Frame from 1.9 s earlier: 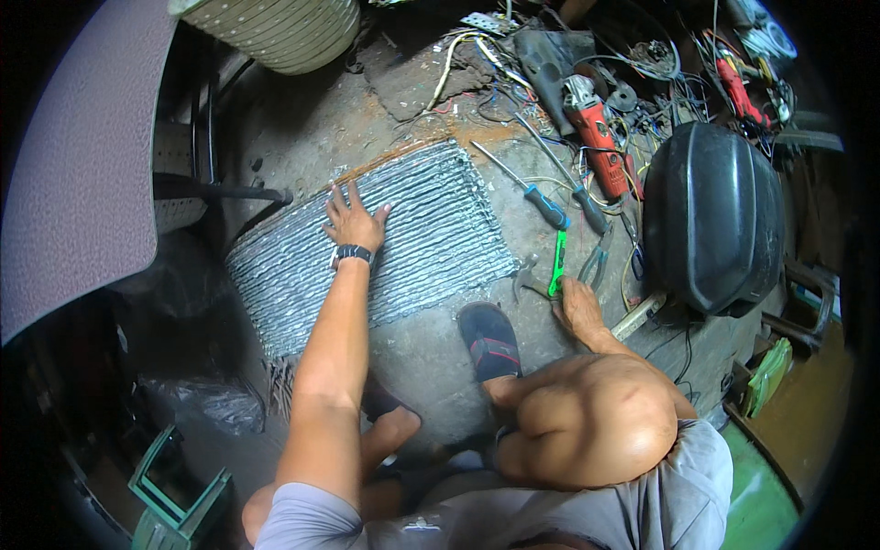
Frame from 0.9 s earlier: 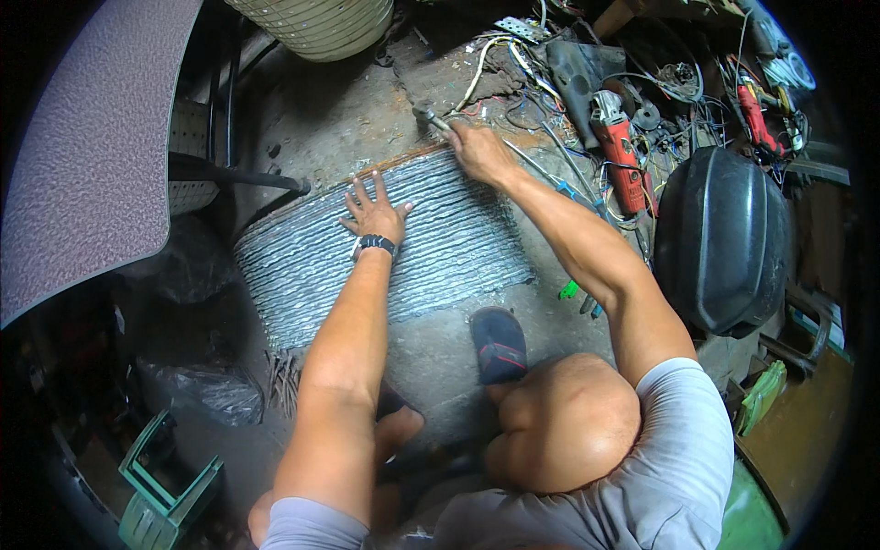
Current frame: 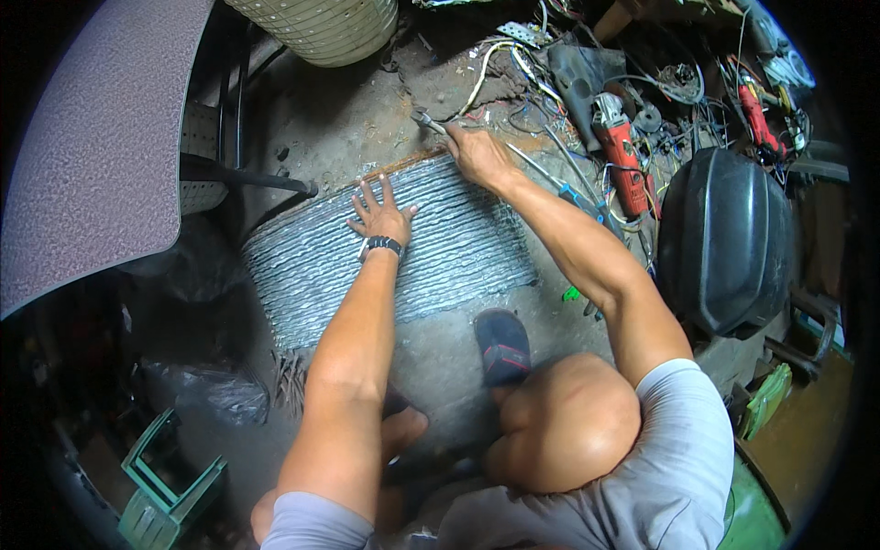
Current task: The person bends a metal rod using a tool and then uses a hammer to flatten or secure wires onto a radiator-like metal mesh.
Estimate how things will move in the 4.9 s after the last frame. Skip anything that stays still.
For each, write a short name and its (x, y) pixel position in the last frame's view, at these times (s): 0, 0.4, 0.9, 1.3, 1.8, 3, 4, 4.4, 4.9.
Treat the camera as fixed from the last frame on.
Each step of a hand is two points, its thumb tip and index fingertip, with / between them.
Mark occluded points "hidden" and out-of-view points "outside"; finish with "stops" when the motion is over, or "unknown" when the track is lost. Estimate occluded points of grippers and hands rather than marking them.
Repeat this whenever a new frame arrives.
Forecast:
claw hammer: (444, 132) (430, 152) (441, 140) (425, 146) (451, 142) (405, 155) (380, 170) (372, 194) (367, 194)
right hand: (445, 142)/(451, 140) (433, 160)/(438, 157) (438, 144)/(440, 135) (424, 154)/(420, 142) (450, 149)/(453, 143) (413, 173)/(403, 156) (390, 179)/(382, 162) (388, 196)/(376, 175) (387, 197)/(376, 184)

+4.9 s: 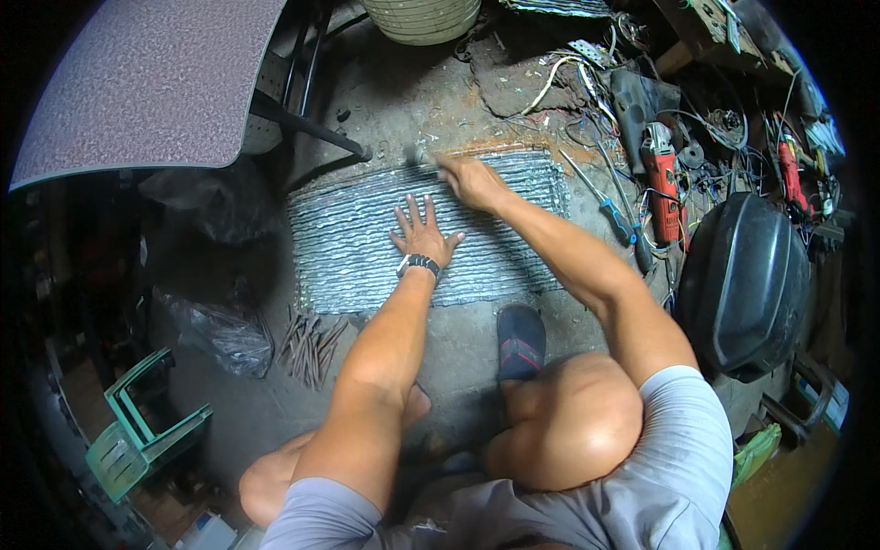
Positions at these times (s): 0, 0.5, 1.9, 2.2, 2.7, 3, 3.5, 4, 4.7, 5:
claw hammer: (436, 162) (403, 170) (498, 137) (589, 165) (575, 156) stops
left hand: (463, 236)/(426, 197) (457, 242)/(423, 204) (456, 239)/(416, 202) (459, 216)/(436, 187) (535, 151)/(521, 145) (535, 143)/(528, 146) (516, 134)/(503, 137) (535, 160)/(521, 151) (513, 194)/(507, 151) (462, 197)/(438, 166)
right hand: (444, 176)/(435, 162) (410, 184)/(401, 167) (503, 147)/(502, 127) (598, 174)/(597, 157) (581, 166)/(592, 148) (534, 153)/(542, 143) (530, 151)/(542, 141) (530, 180)/(538, 172) (527, 169)/(537, 160) (530, 167)/(540, 161)

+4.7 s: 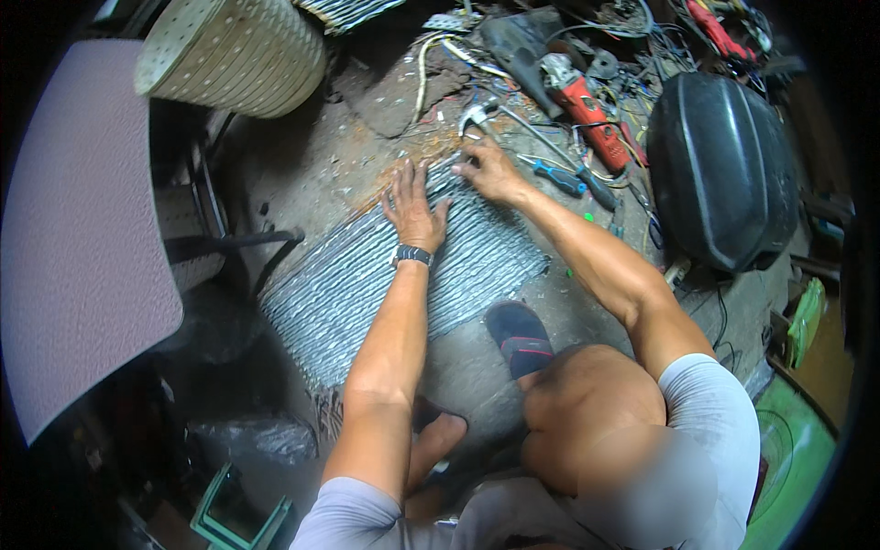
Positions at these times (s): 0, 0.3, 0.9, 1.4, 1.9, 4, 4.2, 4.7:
thin flat metal tube: (360, 214) (357, 214) (344, 223) (317, 244) (324, 256) (268, 324) (260, 312) (186, 351)
left hand: (450, 201)/(422, 164) (405, 226)/(368, 209) (344, 274)/(304, 284) (333, 276)/(302, 281) (321, 294)/(290, 298) (220, 374)/(219, 366) (202, 365)/(205, 357) (101, 363)/(136, 328)
right hand: (450, 171)/(458, 155) (452, 168)/(460, 155) (443, 187)/(447, 167) (391, 183)/(390, 172) (406, 221)/(424, 202) (312, 322)/(353, 254) (298, 317)/(342, 263) (213, 377)/(242, 343)

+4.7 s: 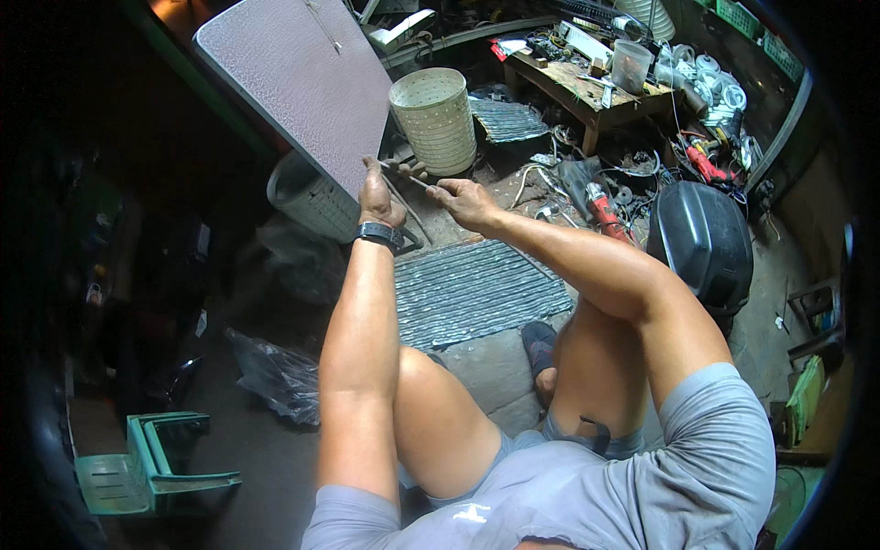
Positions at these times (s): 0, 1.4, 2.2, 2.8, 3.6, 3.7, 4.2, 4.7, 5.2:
thin flat metal tube: (417, 180) (433, 179) (409, 182) (360, 240) hidden hidden hidden hidden hidden
left hand: (361, 155)/(398, 160) (440, 188)/(426, 198) (373, 155)/(406, 153) (374, 246)/(370, 252) (448, 295)/(447, 280) (479, 267)/(474, 249) (512, 256)/(503, 236) (520, 245)/(513, 232) (512, 246)/(505, 234)
right hand: (428, 190)/(436, 199) (443, 165)/(459, 171) (428, 176)/(427, 190) (456, 241)/(466, 234) (534, 237)/(530, 232) stops

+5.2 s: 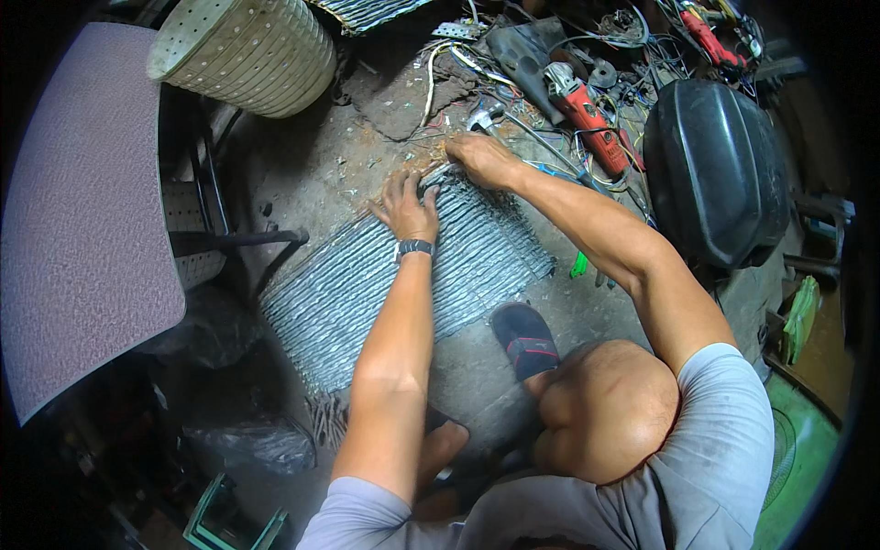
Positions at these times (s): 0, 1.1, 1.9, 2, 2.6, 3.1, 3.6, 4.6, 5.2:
thin flat metal tube: (363, 214) (360, 212) (356, 218) (356, 218) (404, 205) (354, 233) (266, 292) (203, 375) (265, 347)
left hand: (433, 190)/(415, 174) (373, 237)/(328, 231) (357, 253)/(321, 258) (358, 252)/(323, 257) (328, 265)/(296, 259) (282, 307)/(259, 315) (243, 369)/(227, 367) (124, 419)/(135, 407) (277, 378)/(251, 350)
right hand: (460, 161)/(452, 155) (470, 152)/(461, 148) (451, 149)/(455, 142) (447, 136)/(452, 129) (562, 123)/(562, 117) (471, 217)/(472, 151) (268, 299)/(296, 235) (254, 407)/(260, 352) (284, 364)/(292, 318)

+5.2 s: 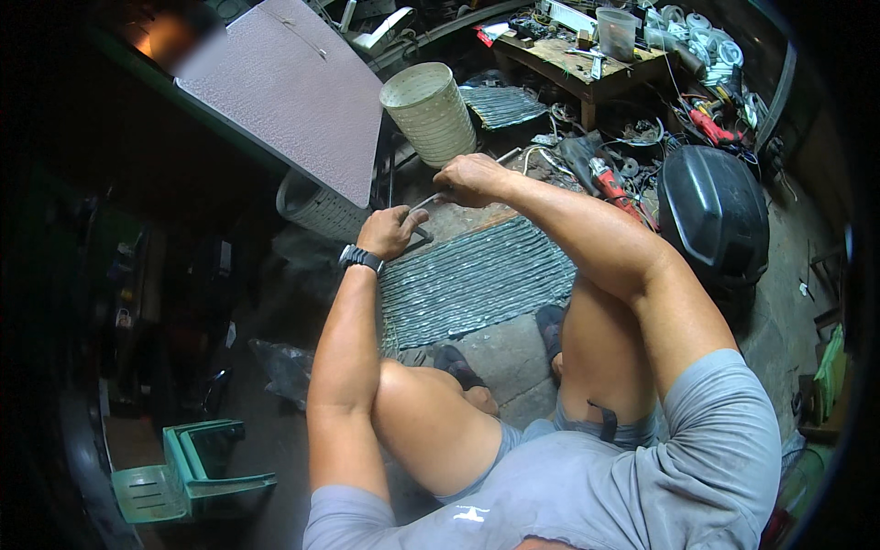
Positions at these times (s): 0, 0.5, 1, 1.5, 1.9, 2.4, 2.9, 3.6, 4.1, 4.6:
thin flat metal tube: (429, 199) (442, 184) (414, 206) (408, 207) (362, 223) (367, 379) hidden hidden hidden hidden
left hand: (425, 215)/(409, 218) (426, 197)/(415, 215) (380, 165)/(405, 172) (369, 175)/(390, 180) (335, 180)/(353, 182) (379, 373)/(372, 366) (418, 304)/(418, 295) (531, 215)/(526, 215) (525, 209)/(522, 210) (525, 206)/(520, 212)
right hand: (439, 197)/(449, 188) (452, 179)/(464, 174) (413, 197)/(419, 196) (392, 207)/(409, 204) (357, 207)/(372, 211) (550, 222)/(548, 208) (541, 216)/(539, 212) (533, 212)/(536, 205) (531, 211)/(529, 199) (527, 200)/(531, 200)

